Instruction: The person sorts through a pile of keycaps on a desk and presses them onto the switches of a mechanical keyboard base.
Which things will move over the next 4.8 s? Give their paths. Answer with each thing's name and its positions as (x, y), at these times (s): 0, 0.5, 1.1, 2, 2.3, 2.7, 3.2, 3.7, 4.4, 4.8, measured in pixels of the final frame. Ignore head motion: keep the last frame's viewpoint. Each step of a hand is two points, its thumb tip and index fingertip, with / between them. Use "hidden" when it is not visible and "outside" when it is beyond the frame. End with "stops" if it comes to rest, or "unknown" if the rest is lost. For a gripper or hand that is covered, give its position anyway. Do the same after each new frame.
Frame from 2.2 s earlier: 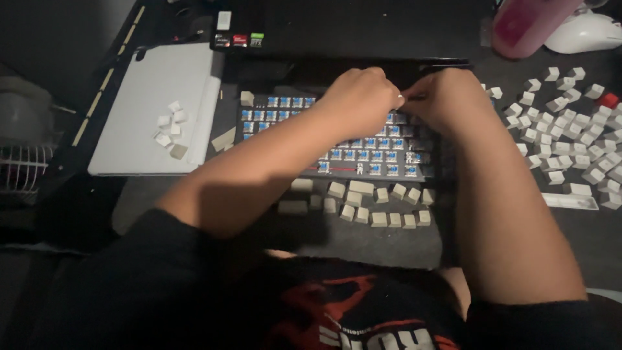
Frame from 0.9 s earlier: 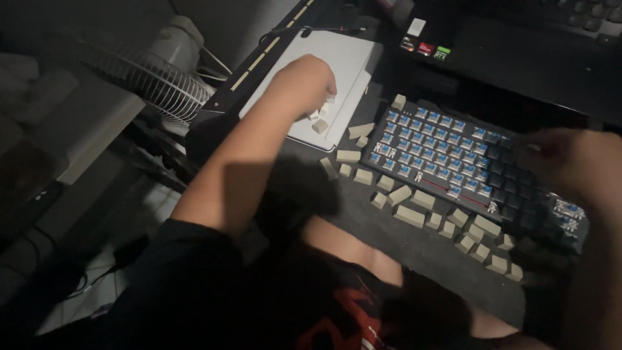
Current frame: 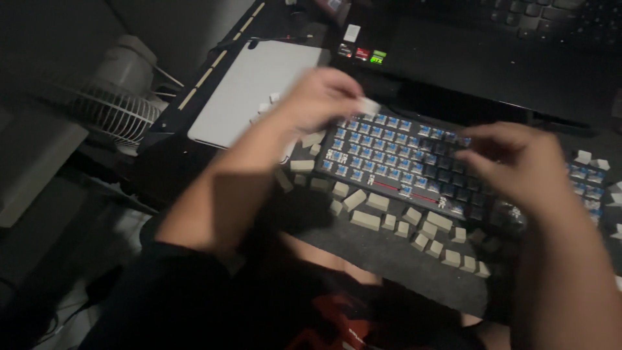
white keycap: (368, 107) (455, 155) (550, 151) (534, 155) (529, 150) (533, 151) (530, 152) (530, 154) (531, 156) (530, 161)
left hand: (358, 110)/(360, 100) (443, 150)/(442, 139) (408, 118)/(413, 107) (407, 120)/(413, 112) (405, 120)/(411, 111) (405, 121)/(410, 113) (406, 122)/(411, 115) (403, 125)/(409, 116) (402, 135)/(401, 119) (406, 127)/(409, 108)
right hand: (460, 160)/(462, 139) (449, 169)/(456, 143) (554, 159)/(564, 144) (536, 164)/(547, 151) (537, 163)/(548, 146) (536, 159)/(541, 142) (534, 158)/(541, 146) (535, 154)/(541, 144) (540, 155)/(540, 153) (544, 155)/(550, 149)

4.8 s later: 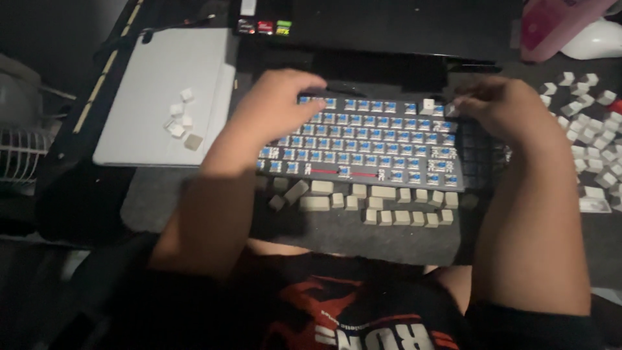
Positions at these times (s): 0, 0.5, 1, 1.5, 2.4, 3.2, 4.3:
white keycap: (186, 121) (186, 121) (211, 110) (243, 97) (385, 147) (451, 100) (441, 114)
white keycap: (171, 124) (171, 124) hidden hidden hidden (368, 133) (365, 133)
left hand: (323, 103)/(322, 81) (154, 101)/(160, 79) (175, 136)/(183, 124) (236, 108)/(230, 62) (375, 156)/(395, 82) (364, 140)/(372, 122) (363, 139)/(370, 121)
right hand: (461, 102)/(466, 94) (455, 104)/(447, 119) (449, 102)/(448, 119) (447, 104)/(452, 102) (385, 161)/(377, 137) (440, 107)/(449, 92) (440, 120)/(443, 105)

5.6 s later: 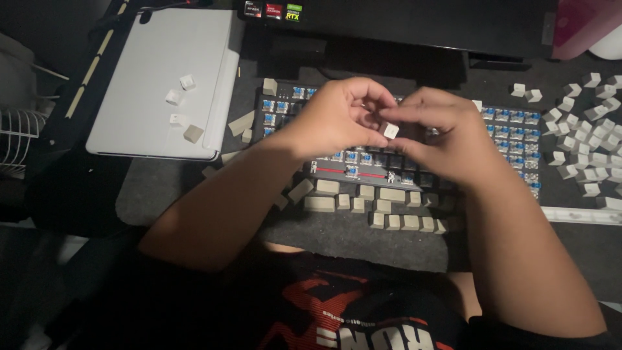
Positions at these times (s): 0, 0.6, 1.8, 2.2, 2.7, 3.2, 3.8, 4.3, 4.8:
white keycap: (390, 130) (396, 134) (427, 107) (427, 105) (428, 106) hidden hidden hidden hidden
white keycap: (187, 82) (187, 82) (187, 82) (187, 82) (187, 82) (187, 82) (183, 74) (180, 67) (386, 84)
pair of white keycaps: (175, 108) (175, 108) (175, 108) (175, 108) (175, 108) (175, 108) hidden hidden (379, 109)
left hand: (388, 141)/(398, 107) (385, 134)/(403, 88) (379, 120)/(391, 90) (380, 120)/(393, 91) (365, 100)/(373, 73) (134, 82)/(129, 53) (195, 113)/(180, 78) (193, 70)/(184, 69) (368, 70)/(386, 76)
right hand: (391, 147)/(383, 117) (395, 148)/(389, 123) (435, 109)/(434, 94) (435, 110)/(434, 95) (436, 103)/(438, 89) (435, 107)/(448, 94) (430, 109)/(442, 100) (428, 111)/(448, 97) (378, 141)/(386, 102)

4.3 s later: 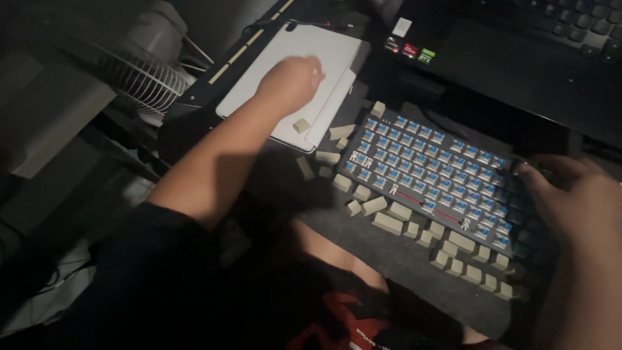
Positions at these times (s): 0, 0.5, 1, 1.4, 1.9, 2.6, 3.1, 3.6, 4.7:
white keycap: (317, 72) (494, 136) (575, 168) (539, 159) (471, 104) (417, 111) (439, 134) (438, 134) (444, 136)
pair of white keycaps: hidden (480, 156) (458, 127) (453, 115) (446, 98) hidden hidden hidden hidden
left hand: (326, 76)/(318, 74) (481, 120)/(497, 129) (468, 111)/(472, 119) (508, 143)/(521, 142) (472, 115)/(482, 96) (416, 119)/(424, 106) (435, 136)/(437, 125) (436, 134)/(435, 126) (429, 126)/(431, 127)
right hand: (525, 174)/(549, 168) (480, 180)/(502, 149) (601, 173)/(549, 166) (571, 160)/(522, 162) (577, 155)/(538, 155) (540, 159)/(529, 155) (535, 159)/(526, 157) (531, 160)/(522, 156) (446, 167)/(459, 135)

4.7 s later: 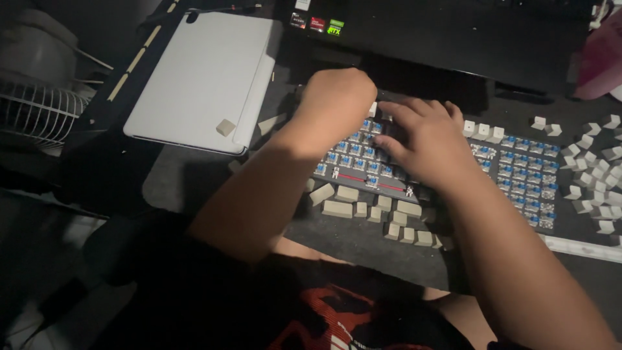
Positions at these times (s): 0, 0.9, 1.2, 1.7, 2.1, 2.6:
left hand: (355, 101)/(357, 102) (363, 106)/(361, 103) (362, 107)/(361, 100) (366, 110)/(366, 102) (365, 108)/(365, 104) (365, 104)/(365, 101)
right hand: (378, 142)/(384, 106) (371, 138)/(373, 107) (372, 133)/(374, 109) (381, 131)/(372, 109) (382, 123)/(372, 106) (382, 118)/(373, 106)

